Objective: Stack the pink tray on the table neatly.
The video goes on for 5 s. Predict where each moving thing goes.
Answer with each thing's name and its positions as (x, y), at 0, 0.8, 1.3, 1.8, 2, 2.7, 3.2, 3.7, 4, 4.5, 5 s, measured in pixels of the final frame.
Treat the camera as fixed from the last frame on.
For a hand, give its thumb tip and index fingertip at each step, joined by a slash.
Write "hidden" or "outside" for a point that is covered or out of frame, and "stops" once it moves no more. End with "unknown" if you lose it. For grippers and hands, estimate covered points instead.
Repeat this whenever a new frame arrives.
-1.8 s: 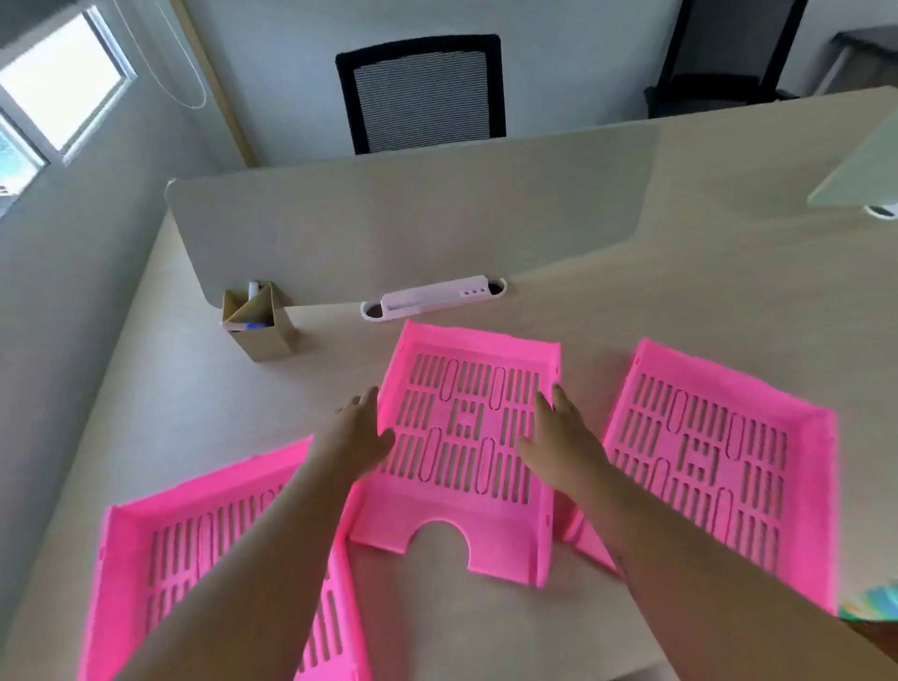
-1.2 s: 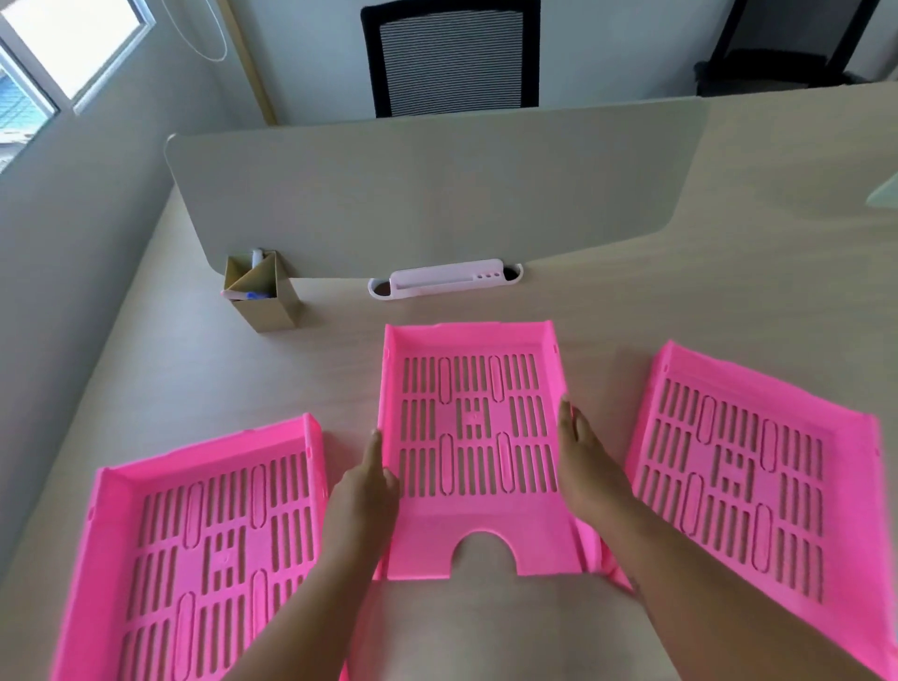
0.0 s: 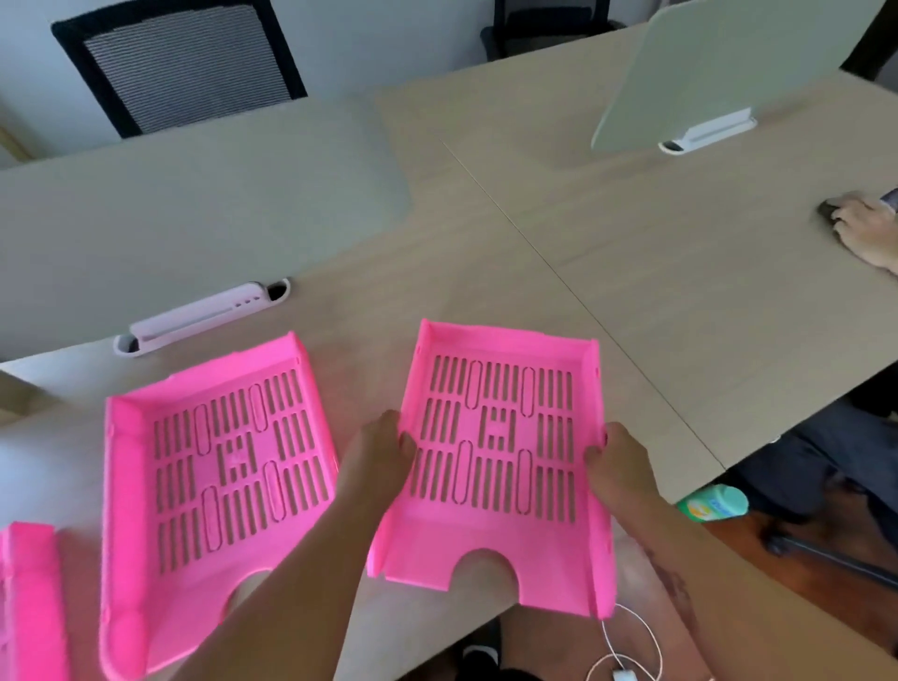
pink plastic letter tray: (494, 444) (202, 465) (206, 459) (215, 459) stops
pink plastic letter tray: (28, 607) (28, 607) (28, 607) (28, 607) (28, 607) outside outside (191, 421) (223, 431) (224, 419) (220, 415)
left hand: (400, 433)/(403, 434) (55, 516)/(68, 501) (64, 500)/(119, 510) outside outside outside outside outside outside/(14, 572) outside/(15, 544) (5, 566)/(43, 543)
right hand: (597, 448)/(592, 441) (304, 392)/(310, 377) (297, 402)/(311, 387) (160, 415)/(168, 371) (2, 541)/(8, 504) outside/(58, 679) outside (236, 415)/(220, 414) (286, 416)/(274, 412) (275, 404)/(275, 392) (268, 439)/(279, 413)

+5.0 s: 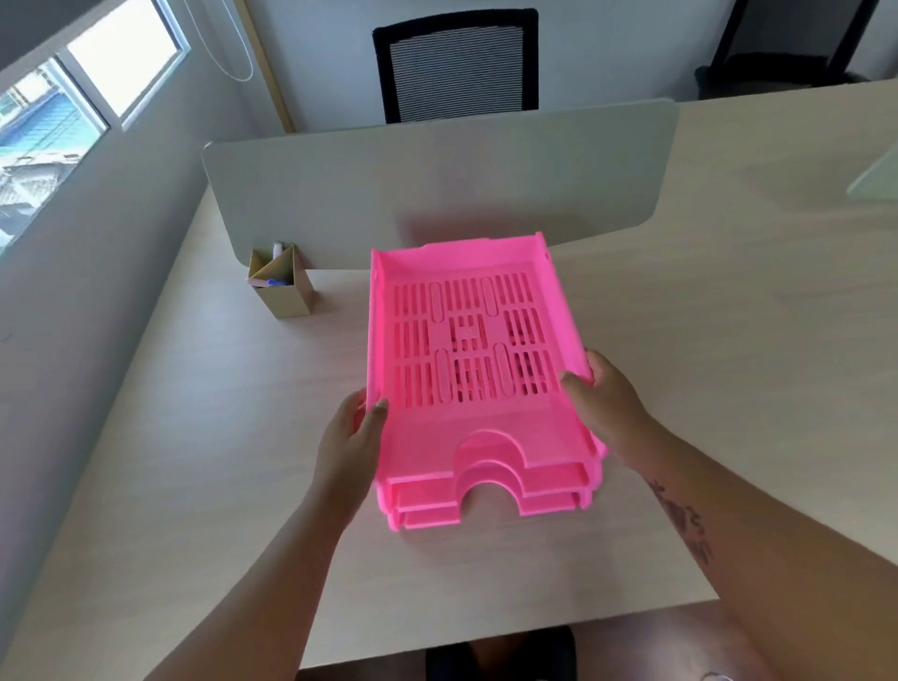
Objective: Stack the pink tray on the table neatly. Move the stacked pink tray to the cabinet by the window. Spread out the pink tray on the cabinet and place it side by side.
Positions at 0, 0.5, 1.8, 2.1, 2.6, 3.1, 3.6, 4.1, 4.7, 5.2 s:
pink plastic letter tray: (477, 410) (477, 405) (345, 576) outside hidden hidden hidden hidden hidden hidden
pink plastic letter tray: (474, 382) (475, 376) (303, 562) outside hidden hidden hidden hidden hidden hidden
pink plastic letter tray: (469, 351) (469, 348) (253, 550) outside hidden hidden hidden hidden hidden hidden
left hand: (385, 400)/(390, 396) (403, 448)/(417, 446) outside unknown
right hand: (564, 370)/(563, 355) (570, 418)/(560, 427) (422, 463)/(415, 482) outside unknown

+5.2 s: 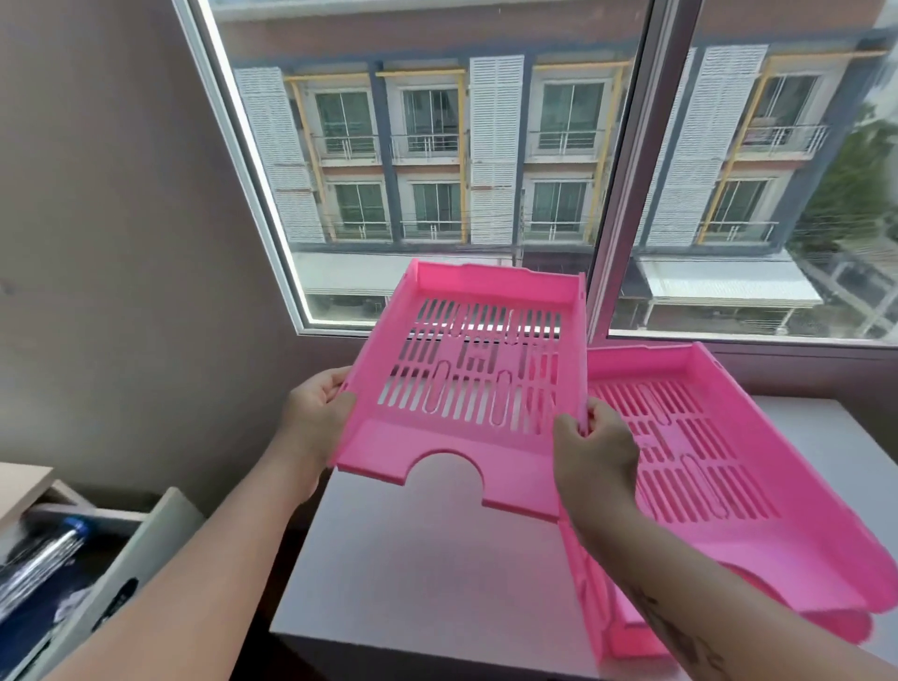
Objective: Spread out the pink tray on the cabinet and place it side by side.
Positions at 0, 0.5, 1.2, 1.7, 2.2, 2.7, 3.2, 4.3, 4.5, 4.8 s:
pink plastic letter tray: (673, 527) (673, 527) (673, 527) (673, 527) (673, 527) (673, 527) (673, 527) (673, 527) (653, 477) (643, 480)
pink plastic letter tray: (681, 463) (681, 463) (681, 463) (663, 470) (648, 462) (667, 451) (856, 475) (820, 499) (814, 491) (806, 489)
pink plastic letter tray: (473, 376) (413, 427) (404, 469) stops
left hand: (357, 391)/(368, 372) (301, 483)/(308, 465) (352, 416)/(348, 410) (588, 442)/(552, 417) (562, 453)/(546, 439) (569, 424)/(573, 429) (739, 433)/(739, 438) (726, 481)/(694, 459) (713, 505)/(687, 469) (700, 498)/(676, 457)
right hand: (569, 420)/(556, 413) (509, 448)/(503, 450) (511, 404)/(514, 386) (777, 415)/(762, 408) (798, 487)/(758, 451) (829, 494)/(791, 473) outside outside outside outside

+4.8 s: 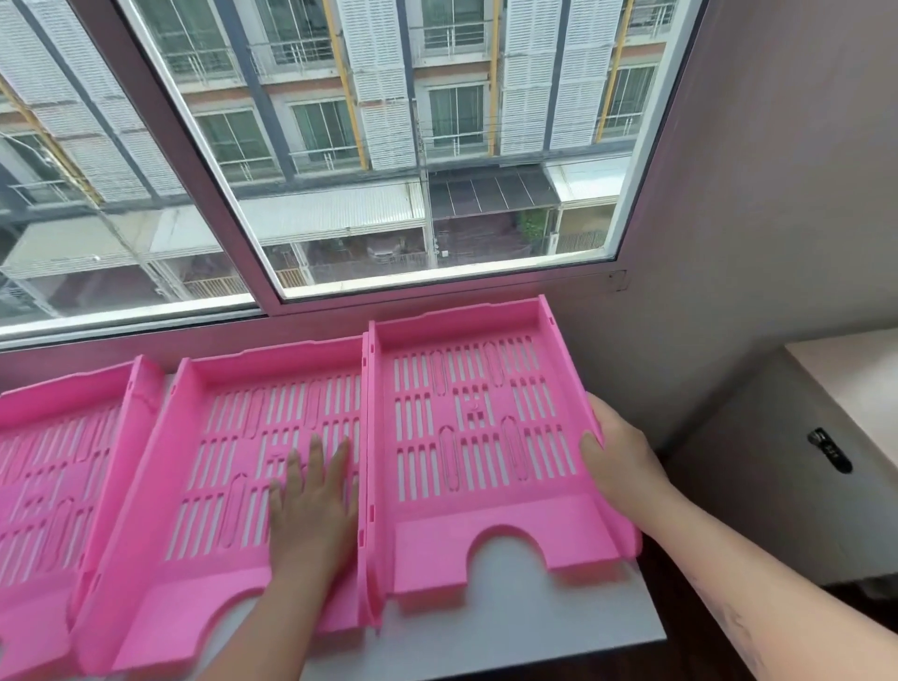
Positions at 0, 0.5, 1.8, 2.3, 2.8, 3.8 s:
pink plastic letter tray: (267, 477) (269, 440) (277, 448) stops
pink plastic letter tray: (478, 433) (472, 420) (485, 411) stops
pink plastic letter tray: (39, 508) (39, 508) (39, 508) (45, 496) (49, 483) outside
left hand: (340, 479)/(340, 432) (344, 442)/(337, 398) (92, 457)/(80, 433) (137, 469)/(158, 437) (142, 448)/(162, 421) (130, 545)/(103, 491)
right hand: (592, 434)/(567, 391) (501, 435)/(501, 382) (278, 416)/(300, 363) (246, 480)/(273, 432) (241, 480)/(274, 427) (339, 506)/(366, 443)

